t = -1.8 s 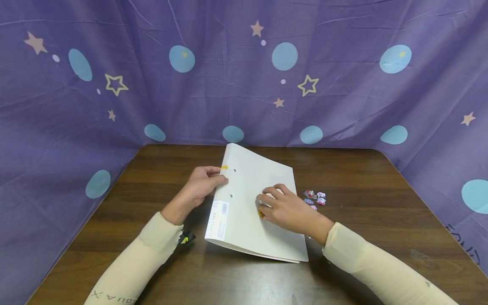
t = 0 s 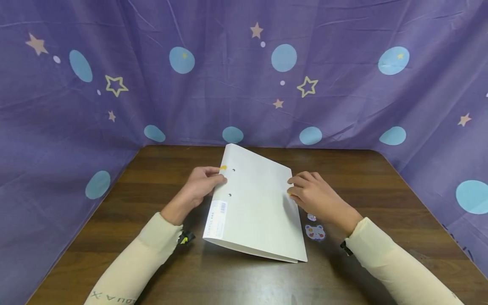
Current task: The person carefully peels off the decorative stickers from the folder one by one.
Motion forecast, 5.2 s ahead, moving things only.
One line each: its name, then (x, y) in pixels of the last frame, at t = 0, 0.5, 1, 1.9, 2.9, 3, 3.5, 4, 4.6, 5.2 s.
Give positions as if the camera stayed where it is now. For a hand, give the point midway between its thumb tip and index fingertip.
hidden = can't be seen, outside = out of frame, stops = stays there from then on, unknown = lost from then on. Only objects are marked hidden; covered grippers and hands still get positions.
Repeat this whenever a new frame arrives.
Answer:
white folder: (255, 206) (254, 205) (254, 205) (255, 205) (255, 204) (255, 204) (257, 202) (256, 199) (254, 194) (254, 194)
yellow and pink cartoon sticker: (291, 196) (308, 198) (308, 202) (308, 203) hidden hidden hidden hidden (309, 204) (309, 204)
left hand: (219, 175) (219, 175) (219, 176) (220, 176) (219, 173) (220, 173) (224, 173) (228, 172) (226, 168) (226, 168)
right hand: (285, 196) (304, 198) (306, 205) (301, 201) (264, 200) (263, 201) (262, 199) (261, 196) (260, 184) (241, 151)

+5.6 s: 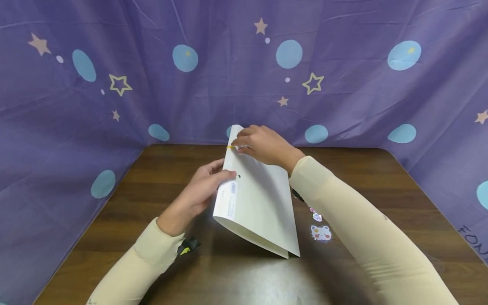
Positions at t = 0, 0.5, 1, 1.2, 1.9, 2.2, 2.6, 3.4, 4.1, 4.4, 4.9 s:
small yellow sticker: (230, 147) (230, 147) (228, 148) (228, 149) (229, 146) (230, 146) (256, 147) (307, 171) (311, 187) (311, 192) (311, 196)
right hand: (231, 150) (229, 150) (229, 149) (228, 149) (227, 145) (231, 142) (257, 143) (303, 167) (307, 183) (309, 188) (309, 193)

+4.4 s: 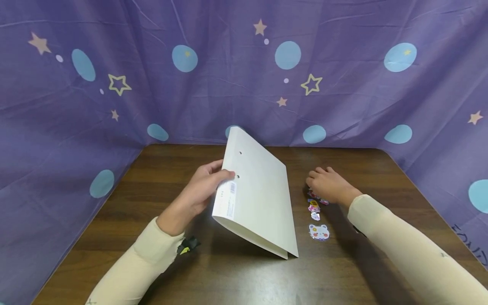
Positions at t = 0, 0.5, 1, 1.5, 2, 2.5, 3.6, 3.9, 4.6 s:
white folder: (255, 195) (256, 195) (256, 195) (256, 195) (257, 194) (258, 193) (268, 182) (266, 179) (261, 184)
left hand: (227, 168) (226, 168) (227, 168) (227, 168) (227, 167) (230, 164) (255, 156) stops
right hand: (307, 188) (307, 193) (305, 191) (290, 184) (271, 180) (257, 179) (263, 163) stops

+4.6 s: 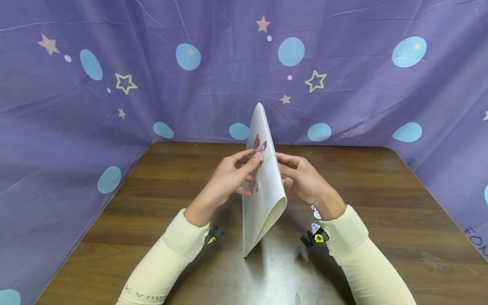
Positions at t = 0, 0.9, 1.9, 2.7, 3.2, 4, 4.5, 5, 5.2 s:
white folder: (262, 182) (261, 193) (258, 200) stops
left hand: (254, 153) (262, 173) (263, 199) (266, 206) (266, 208) (262, 204) (241, 182) (222, 176) (217, 181)
right hand: (264, 159) (279, 163) (282, 191) (287, 201) (287, 201) (285, 191) (276, 190) (271, 197) (271, 198)

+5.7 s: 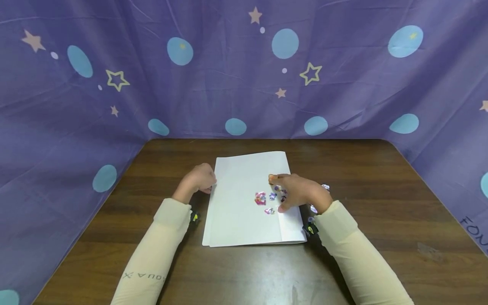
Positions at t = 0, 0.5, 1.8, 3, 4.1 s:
left hand: (204, 180) (210, 181) (213, 171) stops

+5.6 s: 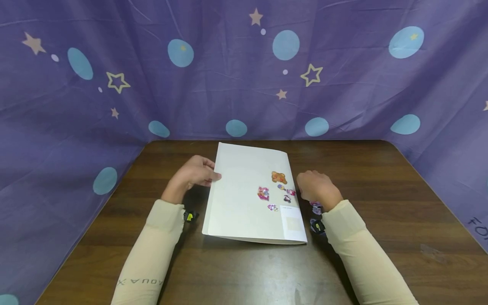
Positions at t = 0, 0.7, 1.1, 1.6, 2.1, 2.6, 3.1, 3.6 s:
right hand: (299, 193) (297, 196) (289, 196) (283, 196) (283, 199) (285, 197) (288, 195) (290, 193)

